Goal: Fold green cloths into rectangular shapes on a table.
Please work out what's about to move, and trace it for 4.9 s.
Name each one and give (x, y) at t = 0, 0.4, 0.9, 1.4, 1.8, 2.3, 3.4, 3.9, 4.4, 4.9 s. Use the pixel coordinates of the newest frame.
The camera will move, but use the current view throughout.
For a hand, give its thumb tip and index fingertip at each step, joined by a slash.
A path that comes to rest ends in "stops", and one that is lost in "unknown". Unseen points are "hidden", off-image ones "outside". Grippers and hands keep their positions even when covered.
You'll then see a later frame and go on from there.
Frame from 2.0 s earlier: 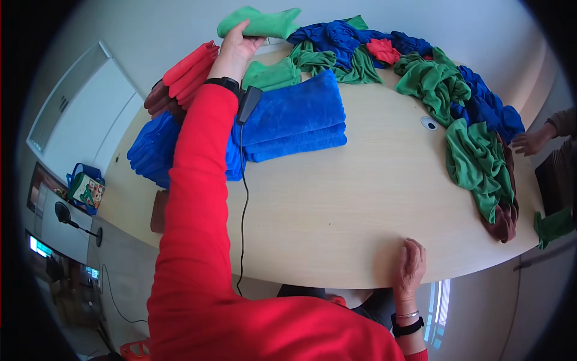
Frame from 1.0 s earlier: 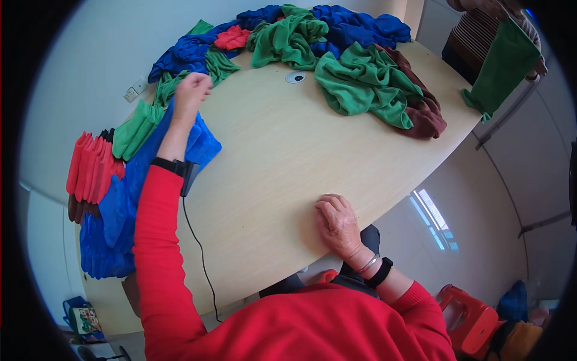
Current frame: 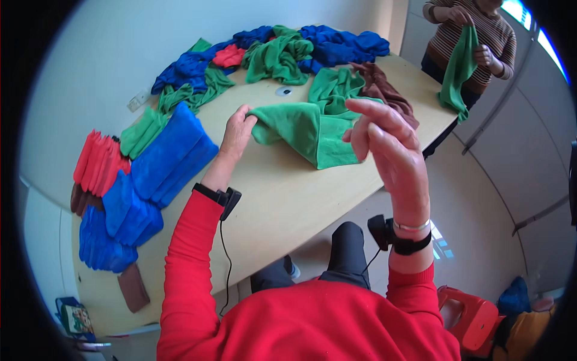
green cloth: (302, 134) (273, 173) (280, 183) (253, 198) (235, 213) (241, 225) (239, 224) (235, 229) (238, 238) (235, 234)
crumpled green cloth: (338, 90) (338, 90) (321, 114) (331, 95) (338, 105) stops
left hand: (255, 117)/(258, 114) (219, 171)/(221, 165) (284, 189)/(268, 182) (213, 202)/(214, 198) (173, 223)/(175, 211) (182, 266)/(192, 270) (186, 275)/(181, 279) (158, 272)/(159, 272) (232, 219)/(226, 217) (233, 223)/(229, 219)
right hand: (369, 131)/(349, 99) (320, 162)/(322, 144) (297, 147)/(296, 136) (339, 99)/(343, 90) (289, 213)/(288, 200) (352, 149)/(348, 143) (374, 214)/(374, 213) (381, 195)/(381, 196) (235, 213)/(236, 208) (239, 216)/(230, 207)

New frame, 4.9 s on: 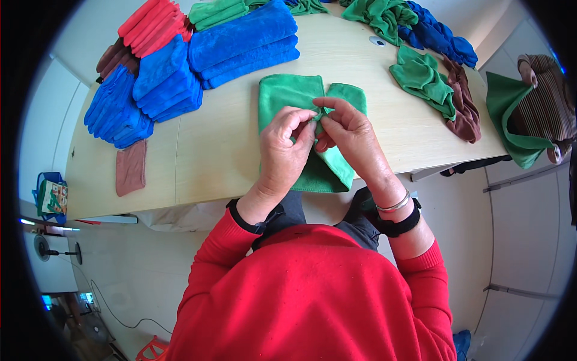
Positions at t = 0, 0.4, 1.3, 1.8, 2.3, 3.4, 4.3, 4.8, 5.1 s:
green cloth: (313, 134) (316, 131) (334, 79) (329, 41) (348, 51) (334, 118) (300, 120) (296, 118) (311, 116)
left hand: (312, 122)/(312, 115) (312, 123)/(319, 116) (193, 91)/(198, 90) (214, 14)/(222, 12) outside (251, 149)/(255, 146) (219, 85)/(219, 83) (232, 89)/(233, 81) (239, 78)/(236, 69)
right hand: (322, 118)/(313, 105) (326, 109)/(316, 107) outside (463, 15)/(448, 9) (472, 18)/(459, 11) (388, 173)/(383, 172) (365, 134)/(369, 127) (374, 135)/(378, 134) (387, 141)/(388, 139)

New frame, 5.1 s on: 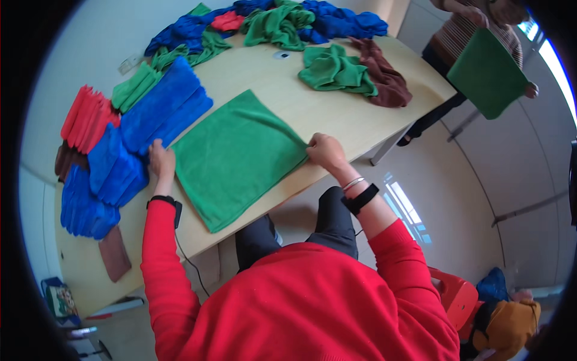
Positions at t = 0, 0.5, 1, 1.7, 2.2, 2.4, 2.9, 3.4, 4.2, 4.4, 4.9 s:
green cloth: (236, 158) (236, 164) (239, 163) (238, 165) (239, 166) (231, 158) (231, 167) (226, 169) (224, 170) (224, 171) (236, 169)
left hand: (166, 149)/(160, 142) (226, 101)/(226, 100) (235, 103)/(235, 103) (236, 101)/(233, 100) (260, 127)/(257, 126) (265, 190)/(263, 182) (215, 236)/(211, 231) (205, 229)/(199, 230) (202, 231)/(196, 225) (213, 228)/(210, 219) (250, 120)/(254, 111)
right hand: (311, 148)/(312, 145) (303, 151)/(304, 151) (304, 159)/(305, 159) (307, 159)/(306, 155) (307, 153)/(308, 150) (305, 154)/(305, 147) (317, 156)/(312, 150) (284, 171)/(277, 158) (281, 172)/(277, 158) (269, 157)/(266, 140) (250, 188)/(244, 166)

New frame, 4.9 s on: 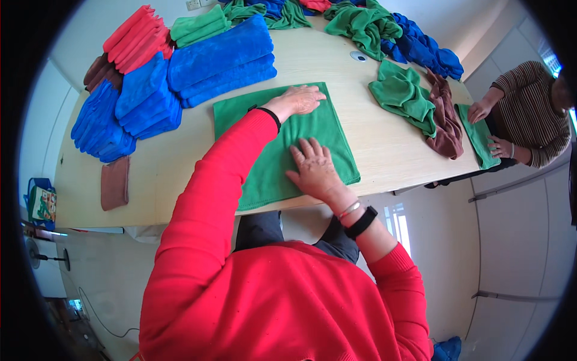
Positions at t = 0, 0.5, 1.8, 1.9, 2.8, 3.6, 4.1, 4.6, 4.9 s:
left hand: (317, 106)/(324, 99) (285, 156)/(291, 130) (241, 147)/(237, 118) (243, 154)/(239, 125) (244, 222)/(243, 204) (235, 203)/(236, 196) (238, 199)/(240, 191) (216, 199)/(219, 194) (212, 137)/(211, 138)
right hand: (292, 171)/(296, 148) (322, 167)/(328, 145) (279, 133)/(278, 115) (252, 153)/(248, 129) (307, 197)/(304, 175) (364, 177)/(356, 166) (362, 173)/(358, 165) (366, 181)/(361, 175) (349, 123)/(346, 121)

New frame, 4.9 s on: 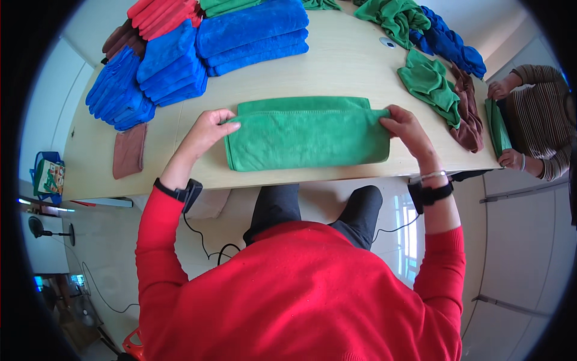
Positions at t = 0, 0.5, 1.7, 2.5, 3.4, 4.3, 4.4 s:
green cloth: (308, 135) (306, 137) (299, 150) (305, 154) (305, 150) (296, 153) (297, 154)
left hand: (238, 126)/(237, 126) (244, 118)/(242, 117) (290, 169)/(282, 142) (257, 162)/(238, 142) (249, 152)/(234, 133) (271, 129)/(268, 124) (271, 130)/(267, 125)
right hand: (381, 121)/(378, 118) (364, 112)/(368, 110) (305, 162)/(310, 133) (311, 153)/(320, 125) unknown

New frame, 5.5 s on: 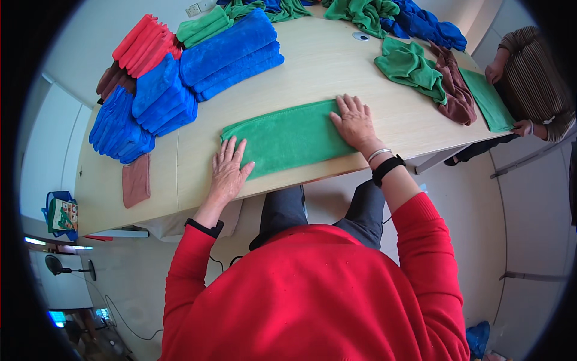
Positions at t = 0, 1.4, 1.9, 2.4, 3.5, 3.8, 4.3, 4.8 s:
green cloth: (290, 138) (287, 139) (296, 135) (323, 131) (323, 125) (315, 137) (313, 134) (321, 135)
right hand: (331, 115)/(339, 98) (273, 136)/(279, 114) (286, 130)/(293, 110) (307, 182)/(309, 159) (315, 169)/(314, 145) (314, 127)/(320, 105) (335, 121)/(342, 103) (353, 126)/(356, 115)

